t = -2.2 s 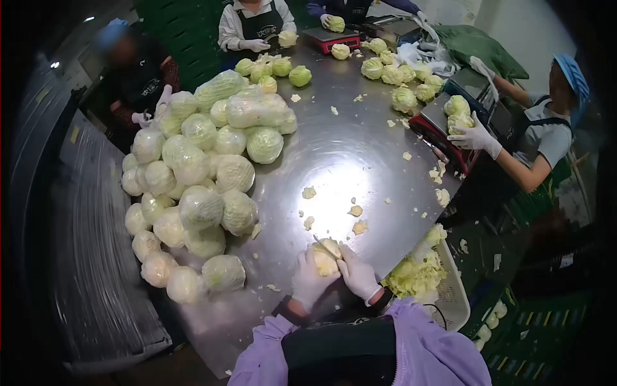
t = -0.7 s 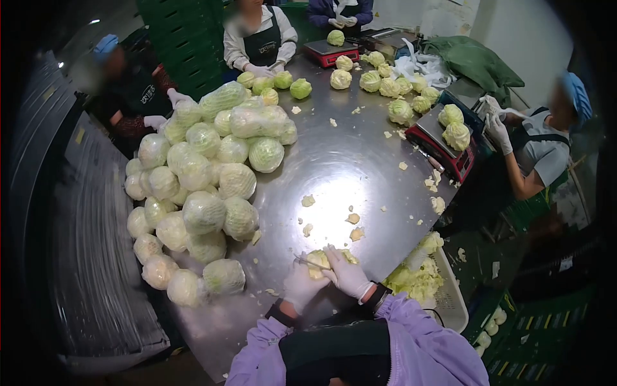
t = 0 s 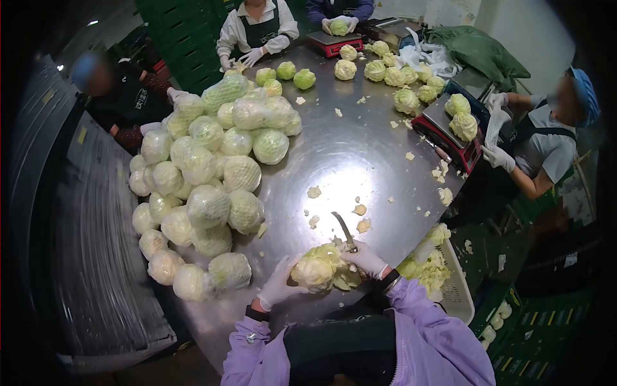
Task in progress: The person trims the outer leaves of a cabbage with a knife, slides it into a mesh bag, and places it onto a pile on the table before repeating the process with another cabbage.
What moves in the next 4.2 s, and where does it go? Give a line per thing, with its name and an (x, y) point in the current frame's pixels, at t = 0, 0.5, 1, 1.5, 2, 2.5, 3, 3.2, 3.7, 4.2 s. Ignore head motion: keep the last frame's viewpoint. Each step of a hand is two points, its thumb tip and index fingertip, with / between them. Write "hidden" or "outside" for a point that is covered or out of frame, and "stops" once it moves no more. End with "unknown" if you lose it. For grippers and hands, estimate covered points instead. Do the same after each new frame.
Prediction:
curved knife with wooden handle: (345, 233) (350, 226) (329, 220) (330, 230) (454, 263) (347, 252) (346, 251) (354, 221) (343, 248) (334, 259)
pale yellow cabbage: (313, 272) (313, 271) (300, 283) (295, 284) (299, 264) (328, 265) (354, 218) (360, 169) (341, 98) (341, 98)
green cabbage: (229, 271) (229, 271) (229, 271) (229, 271) (229, 271) (229, 271) (229, 271) (229, 271) (234, 271) (323, 274)
clear plastic wrap: hidden hidden hidden hidden hidden hidden (225, 272) (225, 272) (229, 272) (311, 270)
white foam mesh sleeve: hidden hidden hidden hidden hidden hidden (225, 272) (225, 272) (229, 272) (320, 279)
bunch of outer cabbage leaves: (342, 268) (345, 272) (334, 273) (331, 269) (413, 276) (413, 276) hidden hidden hidden hidden
left hand: (309, 292)/(298, 257) (322, 286)/(303, 253) (309, 301)/(291, 268) (299, 302)/(284, 270) (274, 269)/(287, 253) (308, 255)/(310, 243) (308, 264)/(312, 258) (281, 283)/(276, 275) (219, 285)/(212, 277) (287, 264)/(281, 256)
right hand: (340, 254)/(339, 249) (343, 247)/(344, 243) (327, 242)/(329, 240) (326, 247)/(328, 250) (422, 249)/(431, 232) (337, 272)/(332, 262) (365, 218)/(340, 229) (369, 194)/(358, 191) (349, 251)/(351, 249) (329, 286)/(328, 258)

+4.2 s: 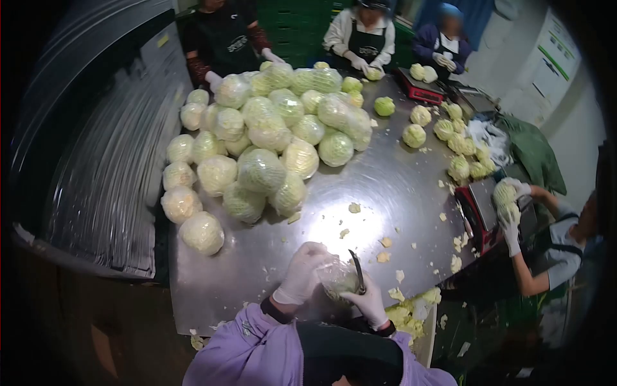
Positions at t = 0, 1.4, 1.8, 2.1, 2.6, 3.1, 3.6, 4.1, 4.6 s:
curved knife with wooden handle: (359, 273) (415, 249) (434, 299) (440, 320) (391, 277) (378, 281) (391, 284) (380, 280) (386, 268)
green cabbage: (340, 282) (344, 273) (321, 245) (332, 257) (356, 282) (344, 290) (348, 295) (346, 293) (338, 297)
clear plastic wrap: (336, 273) (379, 259) (417, 288) hidden hidden hidden hidden hidden hidden
white foam mesh sleeve: (340, 285) (347, 273) (323, 244) (335, 256) (362, 284) (352, 294) (350, 303) stops
left hand: (325, 258)/(324, 249) (330, 274)/(347, 255) (332, 260)/(338, 244) (316, 253)/(337, 251) (348, 281)/(356, 284) (346, 283)/(350, 269) (336, 271)/(338, 273) (346, 270)/(354, 274) (340, 265)/(360, 278)
right hand: (343, 294)/(353, 270) (407, 263)/(406, 267) (445, 294)/(443, 298) (436, 330)/(441, 327) (374, 294)/(376, 294) (368, 288)/(365, 285) (379, 299)/(376, 300) (370, 289)/(370, 288) (371, 280)/(368, 280)

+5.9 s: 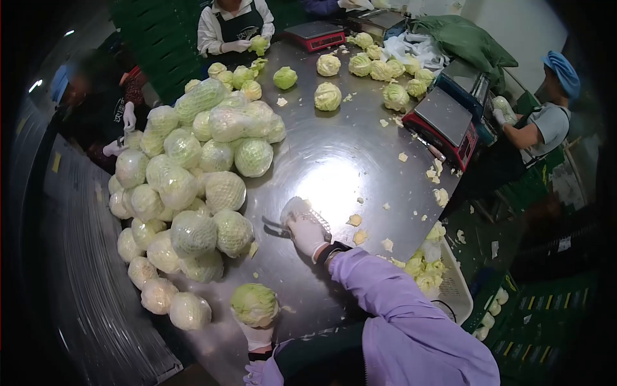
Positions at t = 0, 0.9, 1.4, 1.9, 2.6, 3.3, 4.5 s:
curved knife with wooden handle: (278, 226) (335, 256) (452, 258) (358, 274) (338, 282) (325, 273) (351, 287)
green cabbage: (255, 305) (300, 296) (310, 285) (335, 288) (322, 282) (307, 303) (333, 293)
white foam mesh sleeve: (301, 212) (353, 249) (404, 276) (442, 296) stops
left hand: (260, 310)/(259, 290) (272, 294)/(297, 282) (294, 293)/(295, 275) (326, 305)/(302, 275) (337, 294)/(304, 271) (309, 315)/(286, 296) (346, 304)/(315, 275)
right hand: (295, 223)/(290, 211) (346, 259)/(343, 253) (449, 272)/(455, 272) (356, 280)/(340, 287) (349, 296)/(352, 293) (330, 294)/(322, 282) (353, 292)/(352, 280)

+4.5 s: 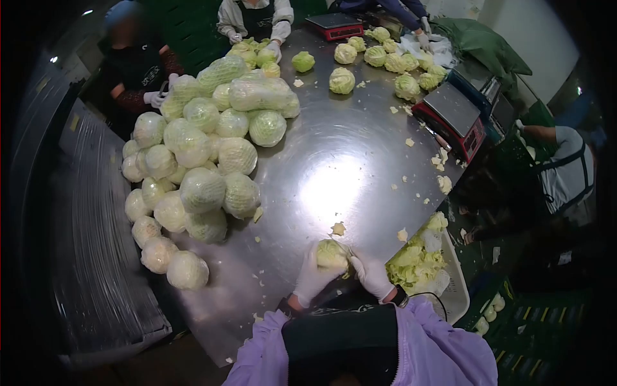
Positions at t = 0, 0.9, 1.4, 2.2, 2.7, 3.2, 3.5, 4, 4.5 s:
curved knife with wooden handle: (349, 255) (352, 213) (346, 240) (394, 230) (371, 233) (379, 178) (339, 230) (326, 240) (327, 227)
green cabbage: (331, 257) (340, 256) (333, 249) (288, 253) (352, 248) (348, 131) (335, 96) stops
pale green cabbage: (202, 190) (202, 190) (202, 190) (202, 190) (202, 190) (202, 190) (201, 191) (228, 220) (300, 244)
clear plastic wrap: hidden hidden hidden hidden hidden (200, 190) (196, 190) (223, 220) (297, 242)
white foam mesh sleeve: hidden hidden hidden hidden hidden (200, 190) (196, 190) (223, 220) (298, 244)
bunch of outer cabbage leaves: hidden (349, 232) (327, 233) (364, 249) (430, 268) hidden hidden hidden hidden
left hand: (343, 272)/(315, 240) (342, 271)/(327, 237) (341, 262)/(314, 248) (268, 243)/(284, 236) (323, 239)/(342, 235) (255, 246)/(250, 237) (208, 211)/(174, 205) (231, 240)/(197, 224) (305, 269)/(284, 245)
right hand: (351, 259)/(351, 249) (360, 222)/(360, 224) (351, 253)/(355, 238) (386, 252)/(389, 234) (367, 255)/(360, 246) (376, 173)/(362, 174) (332, 231)/(325, 235) (320, 251)/(316, 253) (314, 249)/(315, 232)

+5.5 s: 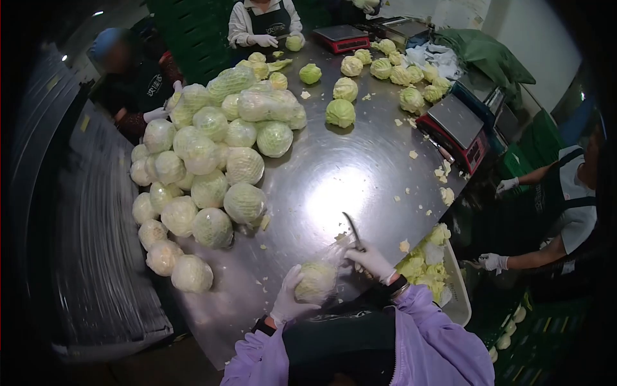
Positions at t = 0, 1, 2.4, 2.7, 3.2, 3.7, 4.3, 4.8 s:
curved knife with wooden handle: (355, 236) (370, 223) (320, 225) (341, 239) (371, 201) (433, 253) (464, 281) (375, 226)
pale green cabbage: (314, 282) (343, 268) (323, 268) (317, 260) (317, 272) (359, 246) (353, 241) (365, 233)
clear plastic wrap: (331, 261) (349, 249) (318, 258) (317, 256) (328, 248) (418, 248) (426, 266) hidden
white foam mesh sleeve: (314, 282) (343, 270) (323, 269) (317, 260) (318, 275) (357, 248) (356, 240) (366, 234)
left hand: (319, 307)/(303, 274) (349, 256)/(346, 249) (326, 270)/(324, 269) (294, 255)/(297, 247) (324, 249)/(310, 228) (361, 271)/(353, 230) (350, 269)/(348, 240) (367, 257)/(365, 231)
right hand: (347, 252)/(347, 251) (362, 237)/(356, 243) (323, 247)/(324, 240) (333, 254)/(332, 254) (345, 222)/(348, 228) (495, 232)/(485, 233) (463, 281)/(467, 278) (368, 257)/(379, 219)

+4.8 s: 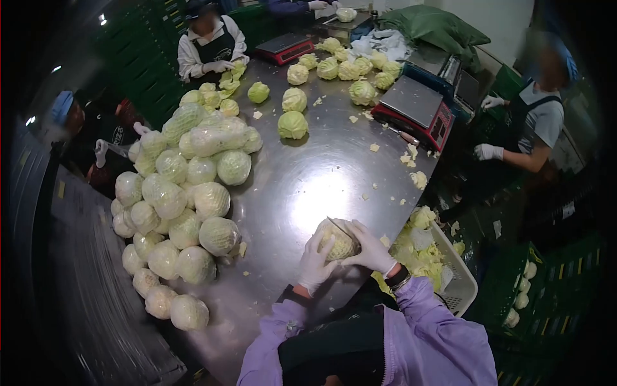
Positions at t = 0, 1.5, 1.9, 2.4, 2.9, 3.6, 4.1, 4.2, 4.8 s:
curved knife with wooden handle: (342, 232) (446, 249) (399, 256) (322, 275) (322, 271) (292, 274) (311, 246) (315, 248) hidden
pale green cabbage: (337, 239) (294, 270) (301, 286) (306, 275) (311, 276) (292, 281) (293, 279) (292, 288) (298, 284)
white foam mesh sleeve: (337, 241) (432, 284) (436, 279) stops
left hand: (343, 263)/(335, 239) (275, 275)/(287, 255) (310, 301)/(284, 278) (317, 282)/(292, 264) (321, 284)/(299, 264) (300, 285)/(274, 270) (301, 284)/(279, 267) (299, 300)/(278, 275) (316, 299)/(285, 278)
right hand: (343, 264)/(345, 224) (441, 271)/(447, 263) (398, 266)/(400, 254) (337, 288)/(339, 285) (333, 281)/(334, 279) (309, 282)/(306, 266) (316, 259)/(319, 254) (319, 261)/(321, 257) (302, 283)/(301, 267)

